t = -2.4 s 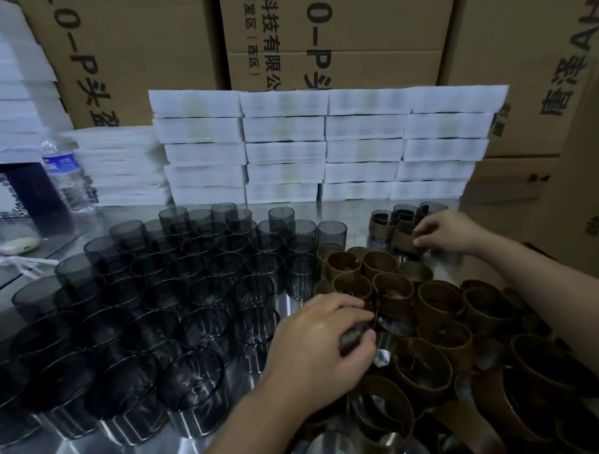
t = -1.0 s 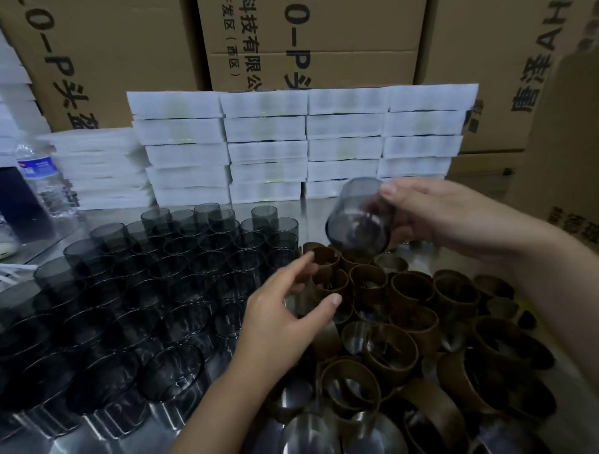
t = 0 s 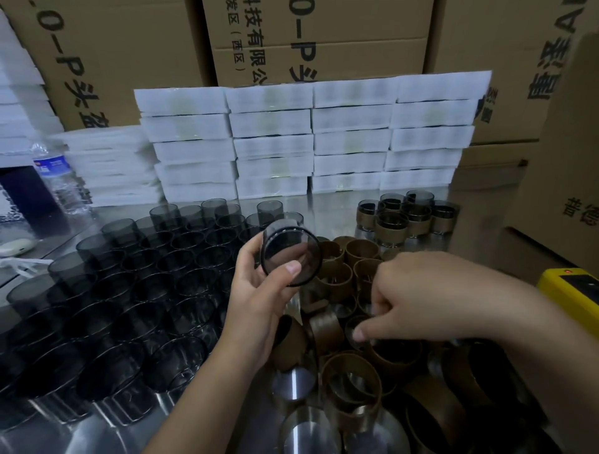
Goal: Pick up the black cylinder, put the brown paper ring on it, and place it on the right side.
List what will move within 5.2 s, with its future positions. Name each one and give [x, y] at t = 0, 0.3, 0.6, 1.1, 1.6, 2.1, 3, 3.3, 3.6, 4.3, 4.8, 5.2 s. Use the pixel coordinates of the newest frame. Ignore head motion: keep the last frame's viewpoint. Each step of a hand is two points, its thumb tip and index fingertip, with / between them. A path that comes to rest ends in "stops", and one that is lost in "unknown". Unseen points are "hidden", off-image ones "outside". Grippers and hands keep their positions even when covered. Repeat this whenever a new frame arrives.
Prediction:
smoky black glass cylinder: [290, 253] [286, 253] [286, 255] [295, 253] [307, 259] [311, 256] [320, 260] [327, 260] [325, 259] [332, 260] [331, 260] [320, 254]
brown paper ring: [393, 356] [377, 320] [362, 283] [332, 244] [321, 258] [319, 261] [322, 260] [326, 261] [323, 259] [326, 259] [325, 260] [320, 255]
left hand: [301, 269]/[282, 231] [288, 263]/[285, 239] [290, 263]/[279, 233] [291, 251]/[282, 224] [325, 279]/[302, 229] [324, 285]/[301, 225] [309, 278]/[309, 234] [323, 278]/[314, 230] [313, 278]/[314, 231] [324, 285]/[321, 225] [321, 281]/[317, 226] [302, 265]/[299, 215]
right hand: [344, 334]/[396, 326] [352, 338]/[387, 330] [360, 295]/[377, 303] [343, 254]/[358, 264] [325, 291]/[341, 277] [334, 264]/[338, 205] [361, 240]/[333, 232] [357, 227]/[325, 243] [353, 230]/[325, 244] [365, 224]/[332, 241] [359, 228]/[335, 249] [351, 226]/[332, 230]

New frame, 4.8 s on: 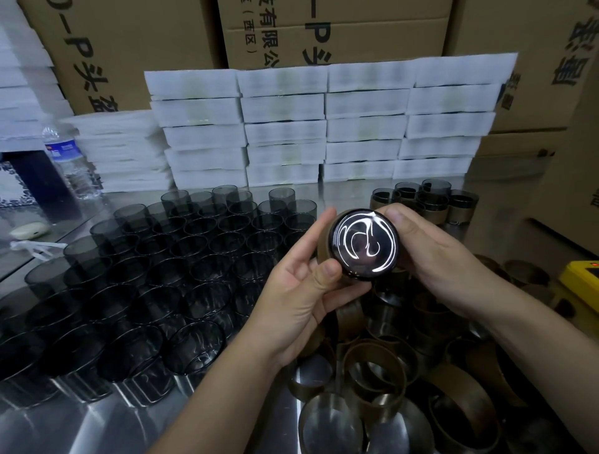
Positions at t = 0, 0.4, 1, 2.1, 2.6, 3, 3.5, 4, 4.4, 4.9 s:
smoky black glass cylinder: [363, 243] [356, 236] [449, 210] [457, 224] stops
brown paper ring: [356, 243] [356, 237] [448, 215] [455, 234] stops
smoky black glass cylinder: hidden hidden hidden [300, 255] [305, 211] [332, 217] [296, 238] [284, 240] [295, 244] [320, 237]
brown paper ring: [347, 320] [347, 320] [347, 320] [347, 320] [347, 320] [347, 320] [347, 320] [341, 287] [365, 196] [342, 251]
left hand: [350, 266]/[340, 210] [331, 248]/[321, 199] [303, 245]/[315, 237] [232, 241]/[235, 226] [257, 235]/[249, 219] [325, 242]/[287, 202] [303, 241]/[301, 221] [288, 229]/[289, 212] [306, 231]/[291, 216] [335, 251]/[306, 208]
right hand: [386, 213]/[358, 235] [379, 210]/[356, 215] [451, 216]/[455, 208] [297, 255]/[300, 242] [316, 209]/[317, 211] [367, 213]/[347, 220] [324, 267]/[355, 286] [339, 294]/[362, 303] [369, 228]/[376, 221] [326, 284]/[345, 273]

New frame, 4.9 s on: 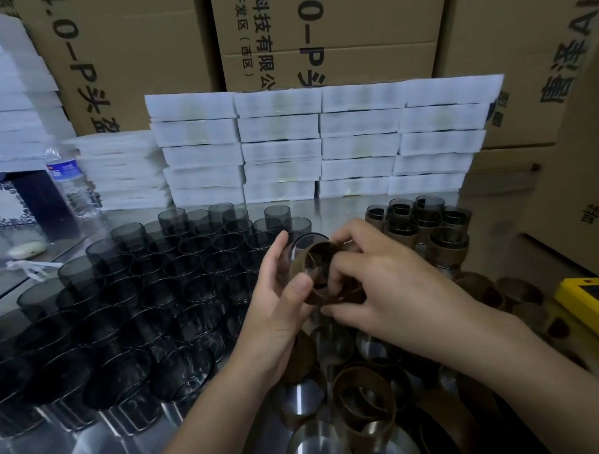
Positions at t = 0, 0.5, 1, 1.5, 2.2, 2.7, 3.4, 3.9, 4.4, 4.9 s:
smoky black glass cylinder: [308, 259] [320, 236] [330, 252] [330, 264] [348, 266] [357, 275] [355, 282] [351, 289] [389, 206] [426, 242]
brown paper ring: [329, 273] [328, 235] [344, 258] [345, 270] [353, 271] [361, 278] [358, 282] [353, 286] [390, 210] [426, 249]
left hand: [319, 277]/[296, 230] [341, 255]/[315, 205] [358, 286]/[322, 225] [357, 298]/[330, 236] [361, 293]/[344, 241] [345, 254]/[354, 244] [311, 251]/[353, 246] [305, 263]/[345, 247] [359, 288]/[355, 253] [368, 296]/[377, 281]
right hand: [314, 307]/[333, 296] [356, 255]/[327, 222] [367, 278]/[358, 211] [366, 269]/[347, 236] [375, 254]/[345, 243] [381, 234]/[343, 255] [371, 245]/[351, 262] [370, 245]/[343, 257] [403, 201]/[396, 190] [434, 247]/[438, 248]

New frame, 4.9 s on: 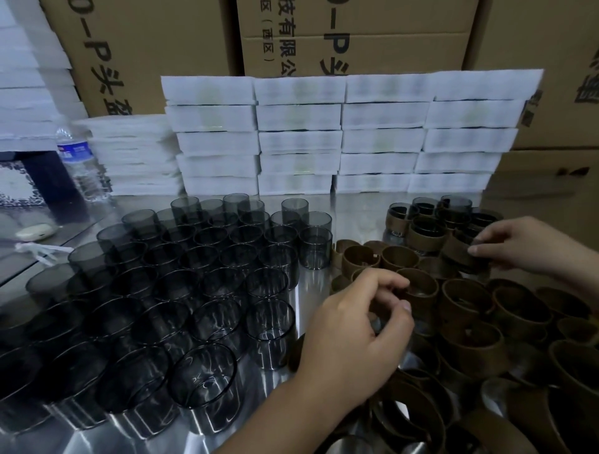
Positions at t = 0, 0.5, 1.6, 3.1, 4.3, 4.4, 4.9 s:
smoky black glass cylinder: [314, 248] [314, 248] [366, 197] [321, 250] [305, 245] stops
left hand: [415, 304]/[425, 288] [415, 305]/[424, 297] [370, 271]/[360, 243] [334, 239]/[327, 219] [318, 231]/[315, 222] [317, 230]/[313, 222] [320, 234]/[318, 221]
right hand: [467, 250]/[472, 252] [438, 221]/[446, 225] [378, 192]/[379, 199] outside/[343, 348] [326, 406]/[334, 300] outside/[327, 308] [332, 366]/[327, 284]

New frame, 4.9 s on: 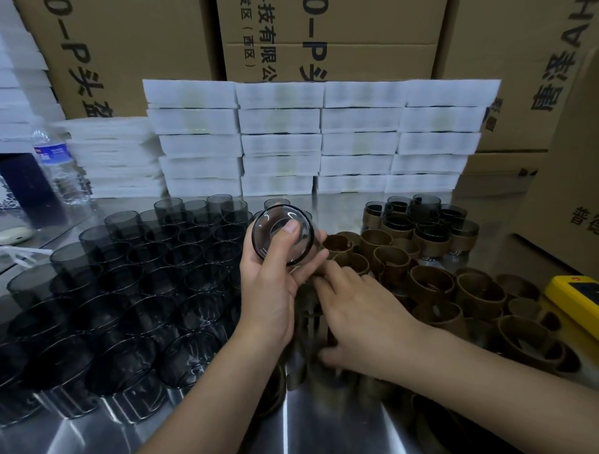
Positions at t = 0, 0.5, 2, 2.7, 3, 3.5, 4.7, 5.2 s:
smoky black glass cylinder: [283, 236] [287, 221] [348, 235] [360, 243] [388, 231] [402, 231] hidden [418, 236]
brown paper ring: [352, 265] [369, 245] [341, 246] [341, 253] [343, 246] [352, 247] [371, 253] [367, 255]
left hand: [296, 226]/[295, 215] [284, 215]/[287, 213] [349, 261]/[330, 230] [346, 269]/[338, 226] [334, 245]/[337, 224] [354, 244]/[346, 222] [348, 240]/[357, 230] [344, 246]/[360, 240]
right hand: [311, 349]/[306, 275] [343, 261]/[352, 240] [345, 275]/[348, 219] [359, 253]/[354, 223] [372, 235]/[341, 239] [381, 219]/[349, 254] [381, 204]/[366, 237] [386, 213]/[349, 234]

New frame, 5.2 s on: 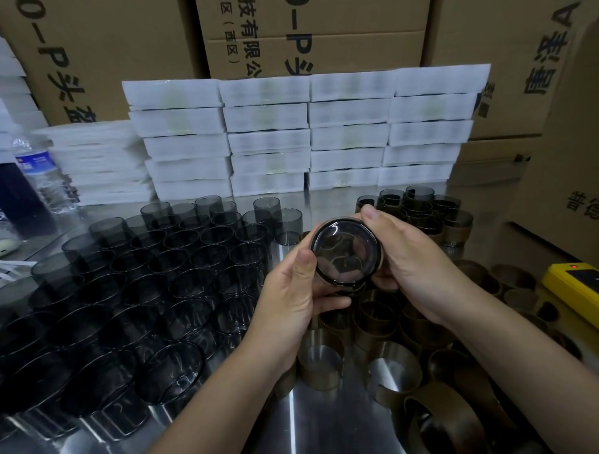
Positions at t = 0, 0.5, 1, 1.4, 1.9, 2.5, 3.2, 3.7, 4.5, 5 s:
smoky black glass cylinder: [346, 252] [358, 247] [353, 258] [353, 262] [350, 250] [327, 195] [343, 209] stops
brown paper ring: [345, 256] [359, 248] [355, 257] [353, 259] [354, 250] [328, 202] [336, 212] [344, 221] stops
smoky black glass cylinder: [288, 227] [288, 227] [288, 227] [288, 227] [288, 227] [288, 227] [277, 223] [301, 177] [332, 252] [319, 257]
left hand: [322, 248]/[346, 238] [327, 266]/[336, 224] [324, 291]/[344, 233] [330, 296]/[350, 231] [337, 281]/[336, 219] [313, 256]/[333, 255] [294, 252]/[312, 245] [299, 247]/[301, 230] [335, 258]/[324, 229] [325, 253]/[316, 230]
right hand: [367, 209]/[333, 233] [369, 203]/[348, 234] [363, 210]/[332, 224] [359, 208]/[329, 222] [359, 206]/[326, 211] [335, 197]/[334, 198] [289, 221]/[286, 213] [321, 173]/[320, 181] [355, 241]/[338, 234] [416, 450]/[350, 345]

